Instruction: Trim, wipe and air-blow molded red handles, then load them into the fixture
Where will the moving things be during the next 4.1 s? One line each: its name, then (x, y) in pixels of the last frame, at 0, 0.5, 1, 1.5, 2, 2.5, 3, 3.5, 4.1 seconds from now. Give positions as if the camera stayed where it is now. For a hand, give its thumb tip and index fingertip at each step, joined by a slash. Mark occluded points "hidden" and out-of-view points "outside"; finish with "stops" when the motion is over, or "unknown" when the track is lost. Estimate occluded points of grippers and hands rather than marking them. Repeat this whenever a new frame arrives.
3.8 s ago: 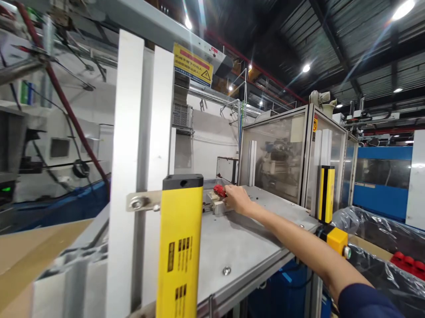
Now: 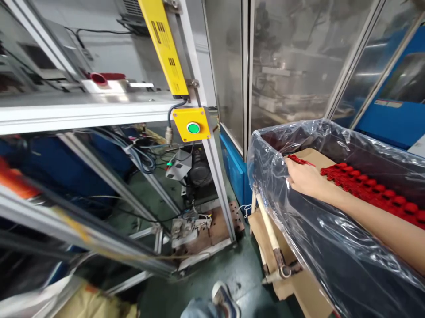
right hand: (291, 176)/(288, 167) (289, 175)/(285, 168) (288, 178)/(281, 169) (290, 180)/(278, 167) (289, 178)/(278, 168) (289, 177)/(278, 163) stops

